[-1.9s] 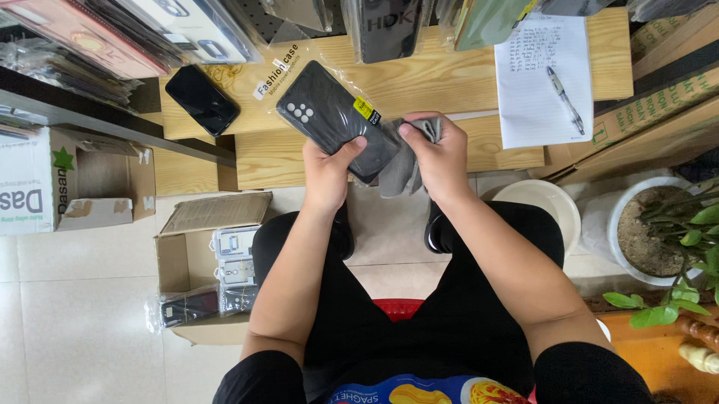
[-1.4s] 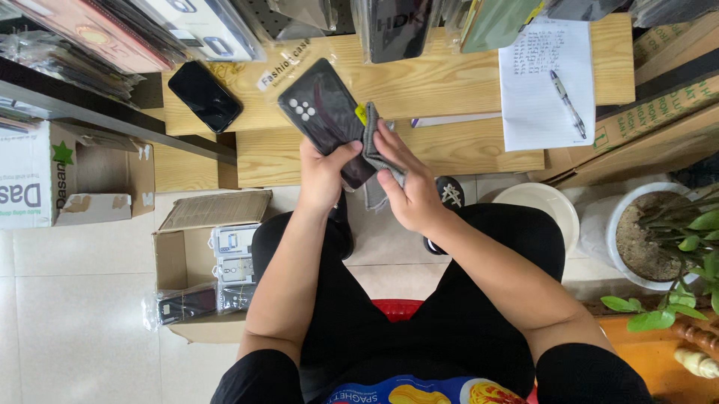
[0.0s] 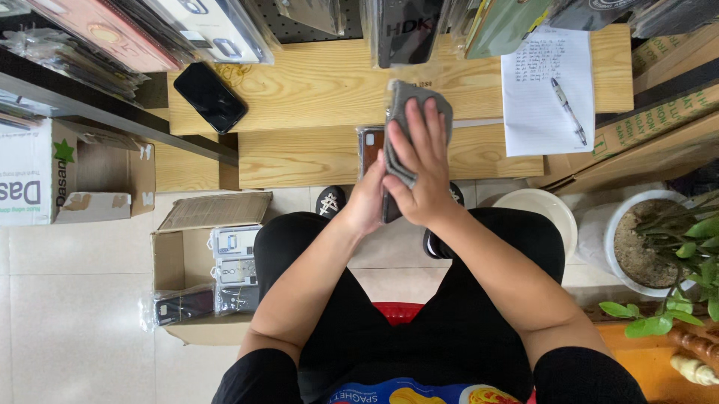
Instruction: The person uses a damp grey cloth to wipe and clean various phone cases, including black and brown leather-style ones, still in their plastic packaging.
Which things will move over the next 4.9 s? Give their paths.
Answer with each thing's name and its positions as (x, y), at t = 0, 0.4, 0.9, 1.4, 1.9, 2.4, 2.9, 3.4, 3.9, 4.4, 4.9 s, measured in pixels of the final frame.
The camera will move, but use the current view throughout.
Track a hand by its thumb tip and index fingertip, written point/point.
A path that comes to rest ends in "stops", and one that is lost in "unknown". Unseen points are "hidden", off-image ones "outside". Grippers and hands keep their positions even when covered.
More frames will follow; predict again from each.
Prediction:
black phone case in clear plastic packaging: (392, 157) (400, 164) (342, 146) (414, 173) (373, 141) (419, 178) (391, 182) (391, 183) (399, 158) (385, 201) (384, 169)
grey cleaning cloth: (413, 126) (436, 131) (357, 197) (416, 138) (394, 182) (427, 134) (395, 129) (407, 129) (420, 143) (388, 140) (400, 126)
left hand: (387, 150)/(421, 148) (391, 149)/(411, 138) (327, 130)/(319, 107) (409, 167)/(407, 134) (362, 136)/(350, 101) (416, 169)/(412, 129) (397, 170)/(410, 139) (395, 169)/(409, 161) (398, 171)/(418, 147) (401, 160)/(414, 138) (397, 165)/(403, 133)
right hand: (386, 183)/(392, 127) (461, 127)/(435, 105) (362, 247)/(343, 207) (436, 182)/(410, 132) (427, 199)/(390, 157) (457, 156)/(424, 110) (401, 163)/(383, 127) (406, 171)/(385, 133) (426, 133)/(406, 114) (397, 205)/(370, 153) (417, 162)/(392, 124)

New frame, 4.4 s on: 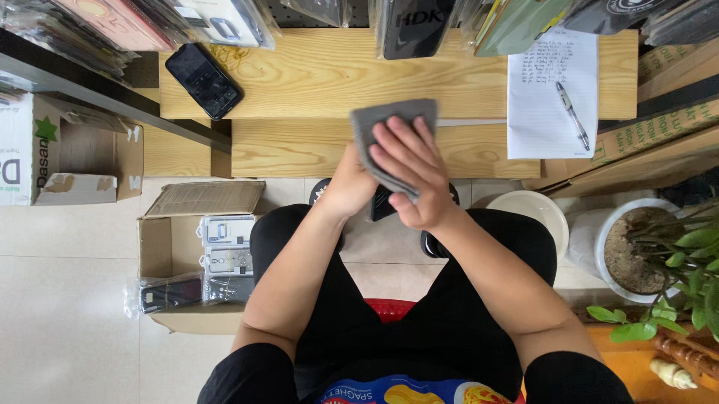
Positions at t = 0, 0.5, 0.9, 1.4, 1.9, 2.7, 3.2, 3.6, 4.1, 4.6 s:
black phone case in clear plastic packaging: (383, 202) (382, 169) (374, 160) (381, 207) (381, 210) (388, 182) (381, 215) (385, 205) (394, 196) (387, 171)
grey cleaning cloth: (390, 141) (402, 126) (433, 124) (378, 147) (395, 146) (419, 124) (388, 137) (394, 131) (428, 124) (396, 137)
left hand: (401, 160)/(415, 138) (396, 165)/(404, 133) (382, 150)/(384, 105) (405, 167)/(403, 111) (399, 179)/(421, 160) (392, 160)/(386, 105) (395, 178)/(405, 143) (388, 187)/(401, 151) (390, 193)/(403, 119) (393, 170)/(388, 102)
right hand: (397, 210)/(370, 153) (419, 165)/(393, 124) (481, 92)/(444, 98) (383, 200)/(354, 153) (383, 201)/(362, 154) (411, 166)/(405, 122) (371, 189)/(356, 143) (387, 173)/(368, 137) (436, 124)/(430, 112) (399, 165)/(389, 121)

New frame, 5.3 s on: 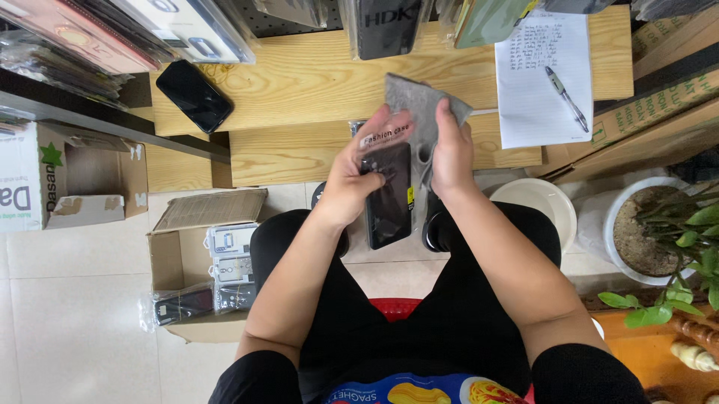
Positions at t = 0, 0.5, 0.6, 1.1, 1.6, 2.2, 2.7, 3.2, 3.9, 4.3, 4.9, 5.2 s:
black phone case in clear plastic packaging: (388, 193) (375, 201) (372, 198) (375, 208) (361, 179) (383, 184) (386, 201) (378, 191) (334, 139) (353, 151) (369, 145) (374, 171)
grey cleaning cloth: (424, 118) (379, 134) (377, 134) (373, 139) (414, 138) (392, 133) (412, 118) (398, 127) (390, 151) (384, 142) (415, 117) (378, 131)
left hand: (388, 189)/(386, 112) (377, 179)/(375, 126) (376, 178)/(368, 118) (379, 185)/(390, 158) (362, 169)/(354, 107) (384, 180)/(382, 109) (386, 198)/(393, 123) (370, 186)/(373, 119) (300, 112)/(306, 105) (333, 116)/(338, 116) (363, 132)/(367, 115) (370, 145)/(379, 140)
right hand: (443, 106)/(442, 111) (384, 170)/(364, 142) (383, 169)/(366, 137) (380, 181)/(357, 151) (423, 133)/(398, 114) (396, 151)/(390, 107) (428, 111)/(427, 113) (400, 146)/(390, 113) (403, 178)/(383, 144) (385, 163)/(375, 128) (417, 145)/(405, 110) (382, 165)/(365, 135)

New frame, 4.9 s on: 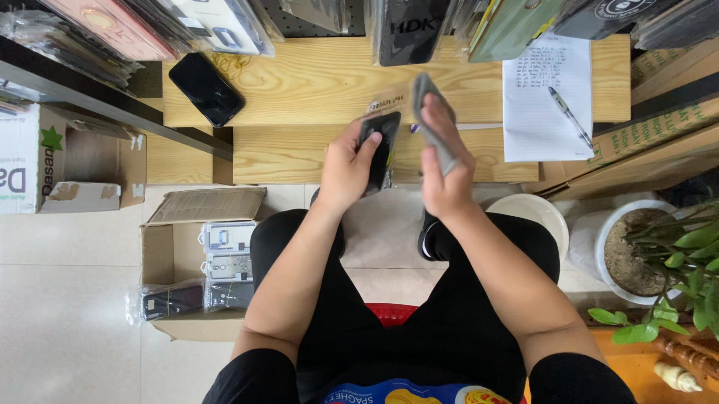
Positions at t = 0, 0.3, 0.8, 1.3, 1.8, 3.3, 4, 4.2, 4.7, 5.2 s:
black phone case in clear plastic packaging: (381, 148) (384, 174) (386, 157) (379, 156) (378, 104) (376, 118) (367, 107) (378, 109) (314, 120) (359, 122)
grey cleaning cloth: (431, 123) (395, 135) (440, 119) (399, 122) (393, 140) (452, 120) (432, 154) (453, 150) (395, 165) (359, 176)
left hand: (376, 136)/(381, 119) (382, 148)/(390, 145) (374, 131)/(386, 119) (364, 124)/(385, 115) (347, 116)/(381, 102) (383, 144)/(381, 129) (372, 138)/(371, 126) (378, 137)/(380, 124) (277, 118)/(321, 90) (307, 131)/(376, 129)
right hand: (432, 150)/(423, 116) (396, 167)/(381, 138) (450, 131)/(438, 159) (381, 163)/(382, 123) (362, 188)/(352, 155) (461, 122)/(456, 94) (434, 133)/(425, 134) (428, 139)/(435, 124) (432, 128)/(426, 153) (359, 239)/(334, 188)

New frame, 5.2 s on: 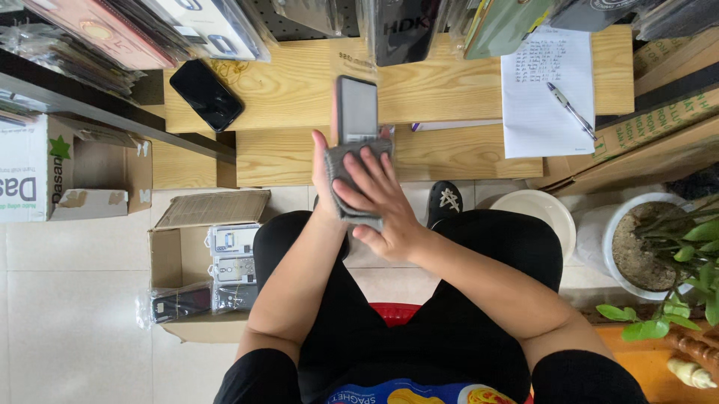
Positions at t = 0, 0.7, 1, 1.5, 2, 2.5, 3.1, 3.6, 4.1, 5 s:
black phone case in clear plastic packaging: (357, 123) (406, 167) (344, 129) (388, 163) (392, 158) (326, 129) (388, 156) (337, 127) (390, 179) (360, 122)
grey cleaning cloth: (357, 177) (439, 123) (395, 179) (399, 152) (441, 124) (377, 196) (433, 134) (352, 200) (408, 144) (370, 193)
left hand: (305, 134)/(374, 130) (404, 193)/(397, 115) (324, 137)/(324, 96) (387, 169)/(383, 114) (376, 183)/(381, 104) (298, 149)/(308, 109) (367, 170)/(366, 109) (306, 135)/(300, 82) (393, 179)/(390, 131) (337, 153)/(329, 99)
right hand: (358, 240)/(332, 190) (454, 122)/(440, 93) (414, 206)/(382, 155) (397, 184)/(397, 132) (471, 130)/(469, 110) (379, 206)/(367, 169) (439, 140)/(435, 112) (341, 251)/(325, 207) (401, 170)/(393, 126) (382, 219)/(359, 177)

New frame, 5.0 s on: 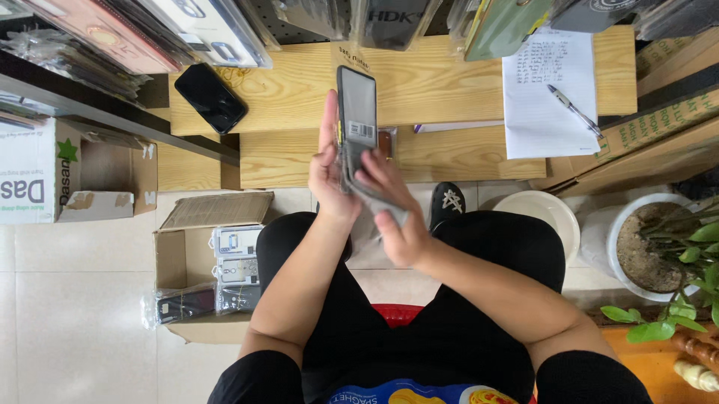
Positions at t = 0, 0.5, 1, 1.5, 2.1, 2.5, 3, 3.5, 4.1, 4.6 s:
black phone case in clear plastic packaging: (357, 123) (392, 114) (419, 182) (379, 209) (377, 200) (380, 173) (390, 173) (402, 173) hidden hidden
grey cleaning cloth: (367, 193) (391, 161) (448, 125) (390, 151) (389, 146) (426, 146) (385, 151) (426, 138) (392, 154) (400, 157)
left hand: (335, 154)/(326, 100) (369, 166)/(371, 113) (408, 219)/(418, 136) (397, 175)/(413, 168) (401, 166)/(412, 157) (388, 166)/(393, 130) (392, 177)/(399, 167) (398, 180)/(424, 153) (395, 183)/(405, 169) (405, 180)/(401, 190)
right hand: (380, 219)/(356, 177) (390, 189)/(376, 146) (453, 133)/(440, 95) (381, 196)/(362, 160) (386, 193)/(363, 165) (441, 136)/(419, 113) (381, 192)/(358, 154) (433, 130)/(405, 117) (382, 190)/(360, 157) (378, 189)/(362, 159)

